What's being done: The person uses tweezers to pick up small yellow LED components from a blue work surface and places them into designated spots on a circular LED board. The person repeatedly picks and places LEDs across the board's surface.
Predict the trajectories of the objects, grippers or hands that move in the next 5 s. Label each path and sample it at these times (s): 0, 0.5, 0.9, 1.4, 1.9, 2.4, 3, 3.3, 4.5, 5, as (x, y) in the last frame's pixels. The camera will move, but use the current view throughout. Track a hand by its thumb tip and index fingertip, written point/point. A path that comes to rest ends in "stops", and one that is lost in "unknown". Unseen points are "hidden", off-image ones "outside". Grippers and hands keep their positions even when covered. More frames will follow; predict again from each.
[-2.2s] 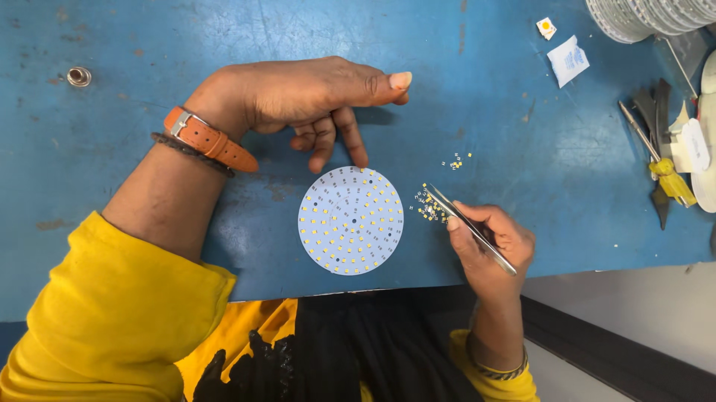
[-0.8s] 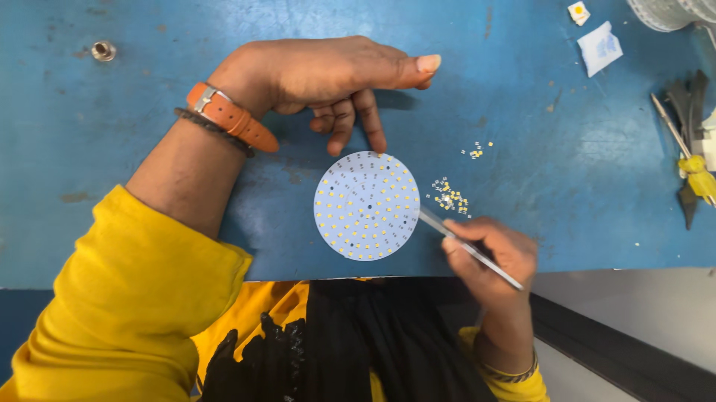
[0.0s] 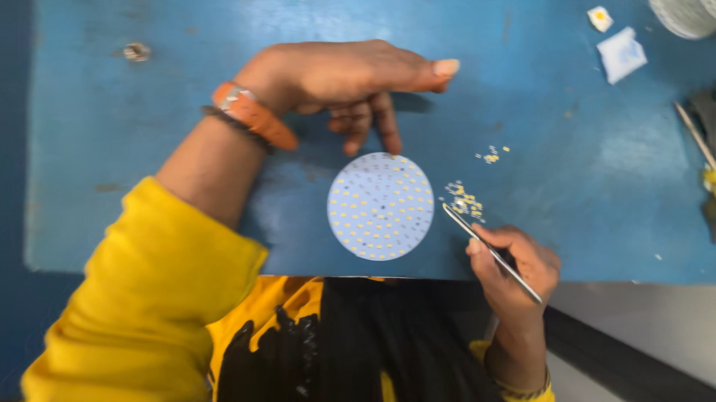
metal tweezers: (492, 254) (440, 237) (438, 235) (510, 238) (494, 242) (476, 256) (415, 270) (403, 272) (484, 267) (502, 237)
round white LED board: (380, 207) (380, 207) (380, 207) (380, 207) (380, 207) (380, 207) (359, 221) stops
left hand: (445, 68)/(430, 89) (461, 67)/(443, 82) (464, 69)/(444, 80) (444, 71)/(431, 94) (437, 72)/(423, 99) (444, 71)/(430, 93) (441, 89)/(410, 108) (435, 86)/(394, 109) (424, 95)/(394, 120) (412, 100)/(385, 117)
right hand: (470, 237)/(477, 227) (414, 226)/(424, 212) (411, 227)/(423, 212) (489, 216)/(498, 210) (471, 222)/(484, 212) (457, 238)/(463, 232) (395, 253)/(407, 244) (385, 252)/(395, 245) (456, 253)/(465, 238) (480, 221)/(489, 211)

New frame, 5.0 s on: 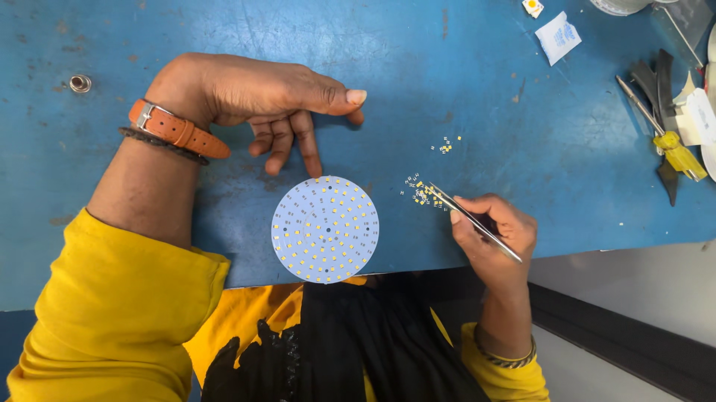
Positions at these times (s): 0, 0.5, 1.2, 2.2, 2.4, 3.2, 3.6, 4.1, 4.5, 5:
metal tweezers: (477, 223) (475, 222) (475, 231) (453, 242) (490, 223) (480, 224) (422, 287) (481, 260) (488, 246) (489, 244)
left hand: (363, 102)/(348, 121) (362, 103)/(349, 122) (373, 95)/(360, 121) (377, 95)/(361, 117) (371, 97)/(357, 118) (369, 99)/(357, 120) (375, 98)/(357, 113) (362, 102)/(351, 121) stops
right hand: (453, 210)/(461, 200) (452, 210)/(459, 197) (452, 219)/(456, 209) (431, 240)/(433, 222) (465, 213)/(470, 201) (457, 212)/(462, 200) (399, 274)/(409, 266) (461, 246)/(470, 238) (465, 233)/(476, 223) (470, 232)/(479, 221)

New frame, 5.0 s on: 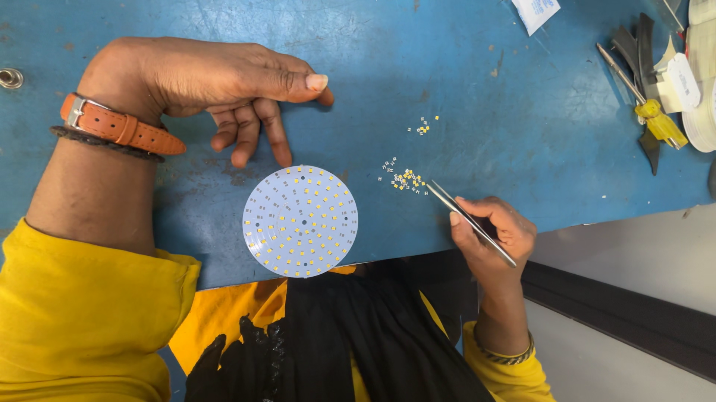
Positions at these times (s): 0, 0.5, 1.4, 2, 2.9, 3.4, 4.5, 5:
metal tweezers: (471, 223) (430, 250) (470, 211) (454, 215) (448, 230) (450, 230) (428, 238) (441, 237)
left hand: (328, 85)/(318, 102) (336, 78)/(331, 99) (328, 83)/(323, 103) (325, 82)/(323, 103) (329, 80)/(322, 100) (329, 81)/(324, 99) (339, 79)/(329, 89) (334, 81)/(326, 92)
right hand: (452, 212)/(461, 201) (408, 247)/(412, 234) (453, 195)/(464, 185) (433, 204)/(442, 194) (424, 222)/(434, 209) (427, 221)/(439, 212) (404, 242)/(407, 224) (416, 234)/(420, 220)

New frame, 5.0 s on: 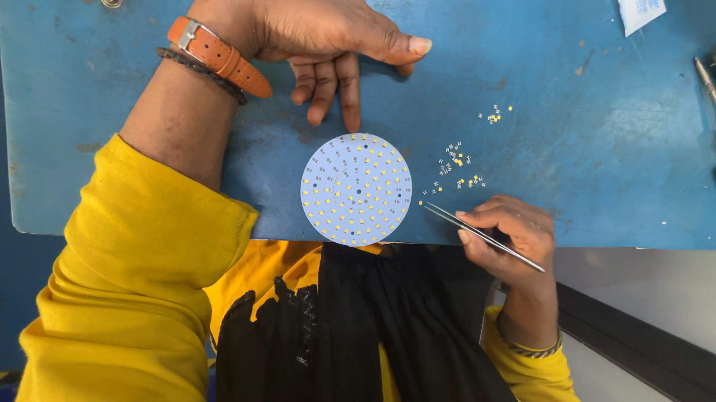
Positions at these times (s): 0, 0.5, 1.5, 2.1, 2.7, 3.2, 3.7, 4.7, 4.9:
metal tweezers: (484, 237) (480, 236) (495, 226) (469, 220) (505, 203) (506, 195) (471, 227) (514, 224) (516, 222)
left hand: (418, 53)/(393, 68) (417, 52)/(393, 68) (415, 56)/(392, 74) (421, 54)/(395, 71) (417, 57)/(394, 79) (432, 81)/(412, 90) (439, 77)/(415, 90) (432, 88)/(407, 90) (431, 86)/(411, 92)
right hand: (458, 229)/(465, 216) (454, 228)/(461, 214) (471, 215)/(479, 201) (444, 224)/(447, 204) (480, 197)/(486, 181) (481, 188)/(490, 172) (448, 228)/(452, 210) (488, 214)/(497, 199) (490, 215)/(496, 198)

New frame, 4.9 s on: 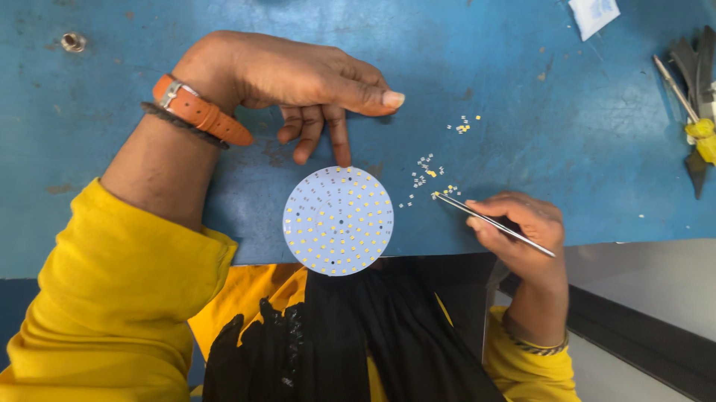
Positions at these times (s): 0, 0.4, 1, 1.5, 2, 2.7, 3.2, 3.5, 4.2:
metal tweezers: (497, 224) (461, 244) (501, 212) (484, 214) (486, 213) (466, 224) (497, 221) (484, 209) (492, 210)
left hand: (397, 103)/(383, 106) (406, 94)/(396, 93) (395, 100)/(379, 121) (390, 103)/(381, 114) (396, 105)/(381, 110) (408, 101)/(385, 97) (407, 112)/(391, 122) (408, 124)/(394, 126) (415, 122)/(398, 125)
right hand: (471, 220)/(476, 203) (432, 249)/(435, 231) (476, 200)/(484, 189) (459, 210)/(467, 189) (461, 209)/(469, 191) (444, 234)/(440, 215) (468, 210)/(471, 198) (460, 202)/(468, 189) (465, 205)/(471, 192)

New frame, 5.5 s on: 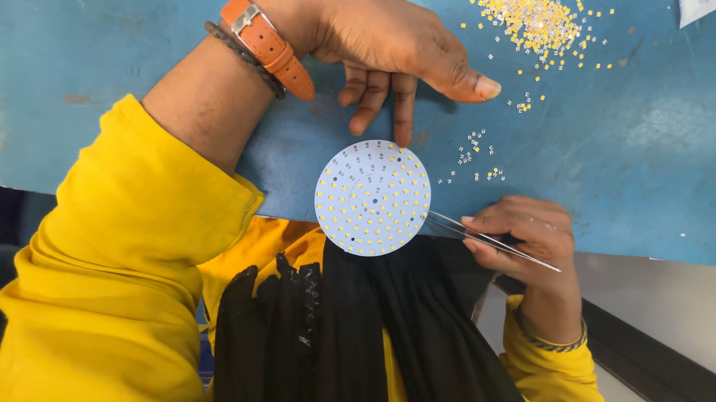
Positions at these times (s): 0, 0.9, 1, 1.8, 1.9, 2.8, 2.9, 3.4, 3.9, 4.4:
metal tweezers: (493, 241) (492, 244) (492, 245) (519, 188) (517, 185) (512, 172) (514, 171) (517, 164) (519, 178) (478, 278)
round white LED board: (373, 198) (373, 198) (373, 198) (373, 198) (373, 198) (328, 157) (311, 116) (358, 82) (362, 97) (360, 135)
left hand: (485, 96)/(446, 93) (482, 100)/(440, 93) (481, 100)/(445, 88) (359, 306)/(371, 287) (379, 276)/(385, 243) (296, 187)/(307, 152) (268, 100)/(281, 108) outside/(311, 19) outside outside/(393, 34)
right hand: (463, 235)/(478, 222) (459, 238)/(467, 223) (462, 239)/(470, 225) (498, 184)/(499, 169) (495, 181)/(498, 166) (491, 166)/(493, 151) (493, 165)/(493, 150) (497, 157)/(497, 144) (499, 171)/(501, 156) (475, 293)/(462, 277)

